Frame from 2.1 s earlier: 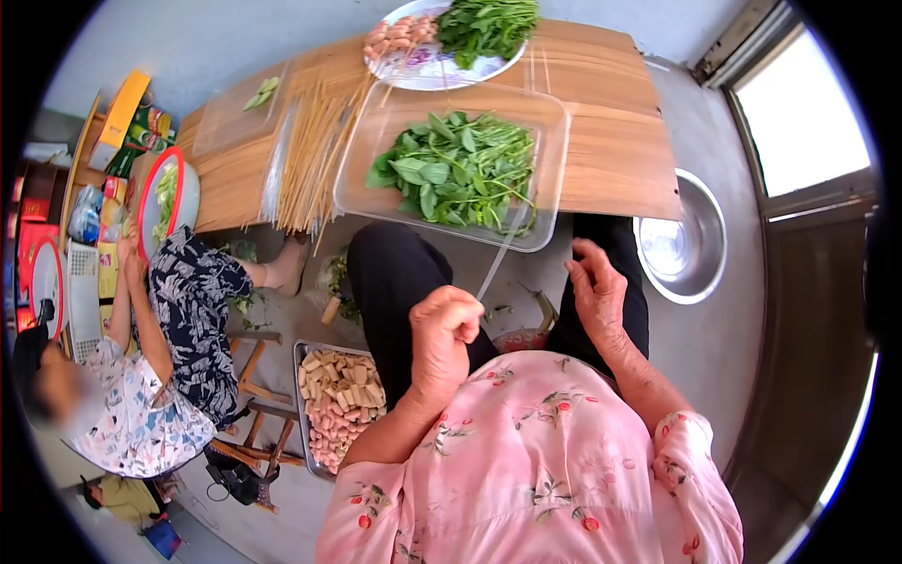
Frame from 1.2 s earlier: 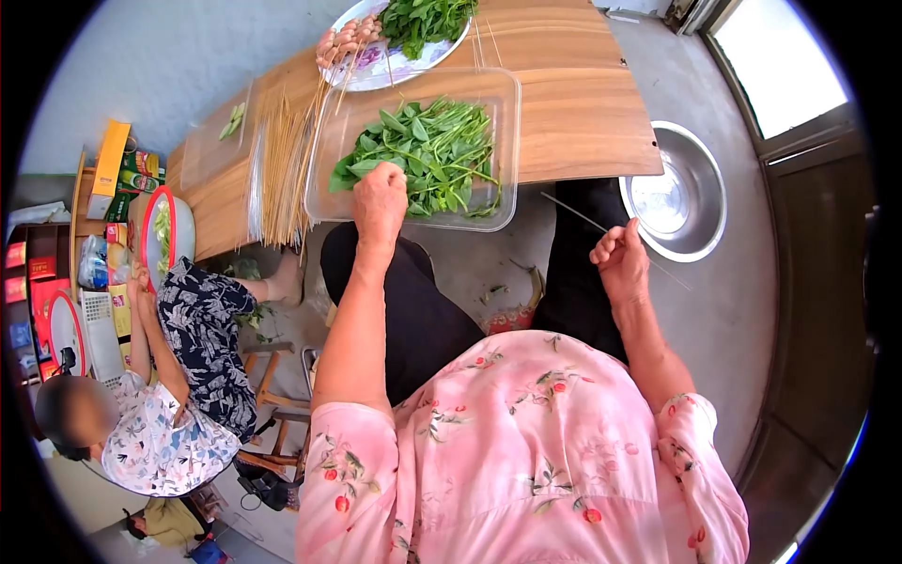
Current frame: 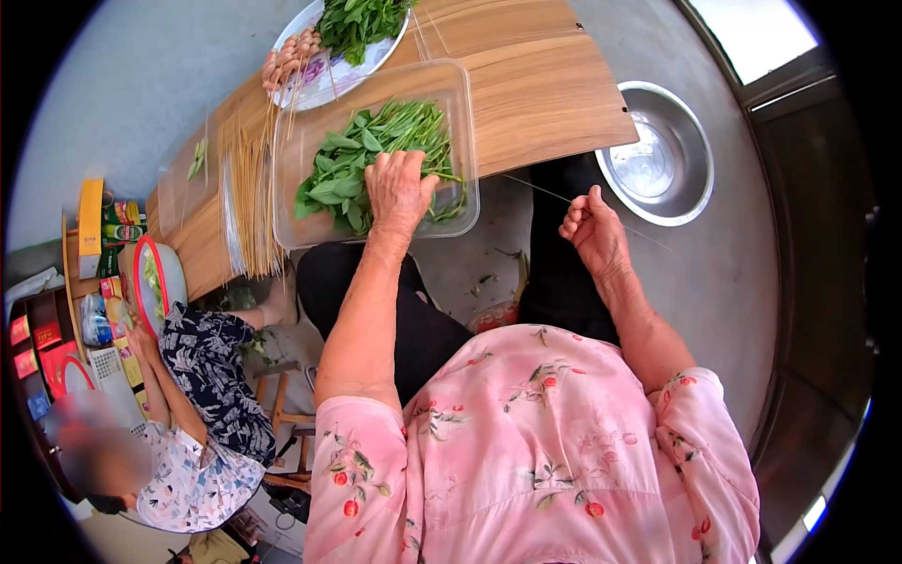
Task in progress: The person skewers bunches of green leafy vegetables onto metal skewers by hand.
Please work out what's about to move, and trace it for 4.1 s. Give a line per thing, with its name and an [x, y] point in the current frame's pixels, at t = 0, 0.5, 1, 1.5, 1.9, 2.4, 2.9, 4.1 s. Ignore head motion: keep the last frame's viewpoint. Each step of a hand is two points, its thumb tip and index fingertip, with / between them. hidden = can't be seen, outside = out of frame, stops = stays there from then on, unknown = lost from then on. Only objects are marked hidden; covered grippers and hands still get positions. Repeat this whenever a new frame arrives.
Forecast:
thin metal skewer: [584, 207] [581, 204] [579, 203] [573, 198] [572, 197] stops
left hand: [428, 174]/[422, 167] [420, 173]/[418, 167] [434, 168]/[427, 162] [452, 187]/[431, 167] [437, 182]/[430, 169] [439, 183]/[431, 172] [429, 166]/[427, 156] [432, 170]/[428, 160]
right hand: [599, 185]/[579, 206] [595, 183]/[576, 203] [594, 182]/[575, 202] [587, 177]/[568, 197] [586, 176]/[568, 196] stops

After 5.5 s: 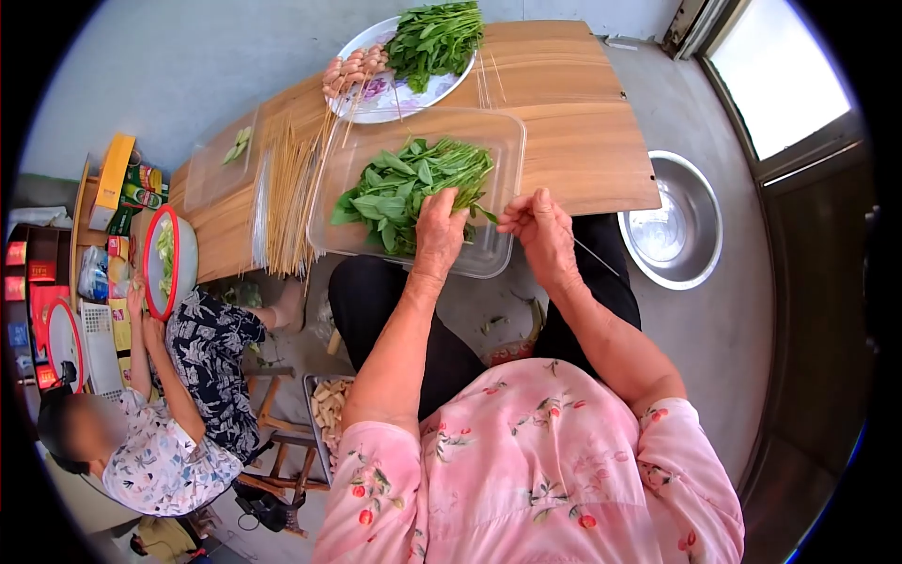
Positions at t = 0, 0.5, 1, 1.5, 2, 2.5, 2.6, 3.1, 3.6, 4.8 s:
thin metal skewer: [550, 223] [501, 226] [512, 231] [464, 206] [462, 198] [546, 236] [560, 249] [537, 267] [518, 283] [503, 189]
bunch of leafy greens: [423, 211] [416, 213] [413, 227] [404, 227] [372, 286] [422, 317] [425, 322] [453, 330] [457, 329] [431, 332]
single leafy green sprig: hidden hidden hidden hidden hidden hidden hidden hidden [465, 292] [457, 194]
left hand: [464, 211]/[458, 191] [395, 184]/[396, 173] [377, 205]/[377, 191] [377, 208]/[375, 191] [319, 247]/[326, 228] [412, 275]/[406, 261] [419, 277]/[413, 263] [469, 294]/[466, 277] [458, 291]/[456, 277] [406, 287]/[412, 280]
right hand: [545, 191]/[514, 206] [474, 201]/[464, 220] [495, 192]/[469, 204] [450, 178]/[436, 187] [452, 177]/[442, 184] [522, 211]/[510, 225] [535, 224]/[520, 237] [457, 294]/[455, 282] [472, 276]/[472, 276] [488, 172]/[479, 179]

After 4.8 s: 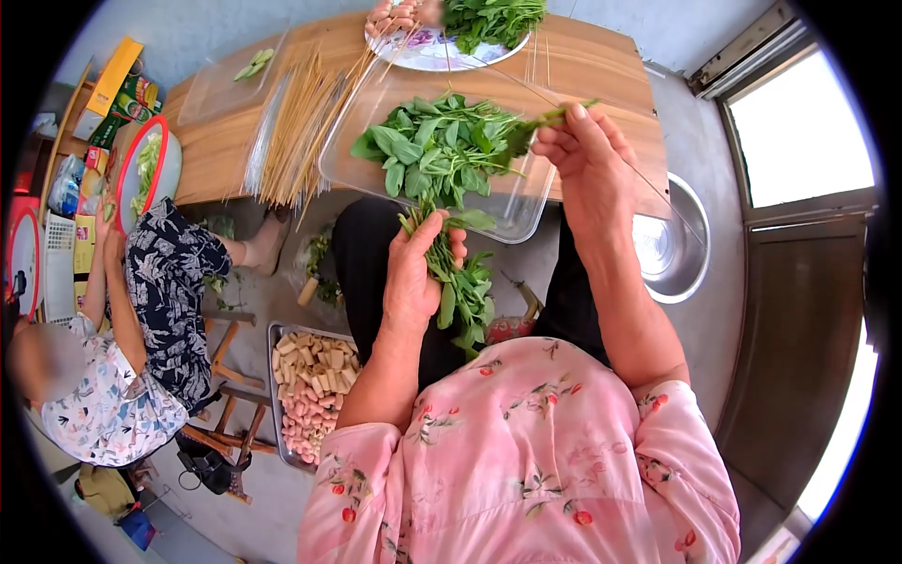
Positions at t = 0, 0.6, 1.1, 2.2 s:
thin metal skewer: [586, 131] [573, 183] [541, 207] [523, 255]
bunch of leafy greens: [454, 275] [446, 272] [444, 285] [449, 298]
left hand: [438, 219]/[443, 215] [437, 215]/[440, 214] [449, 229]/[451, 226] [464, 254]/[474, 247]
right hand: [577, 111]/[564, 116] [553, 159]/[548, 186] [496, 194]/[511, 211] [471, 239]/[473, 244]

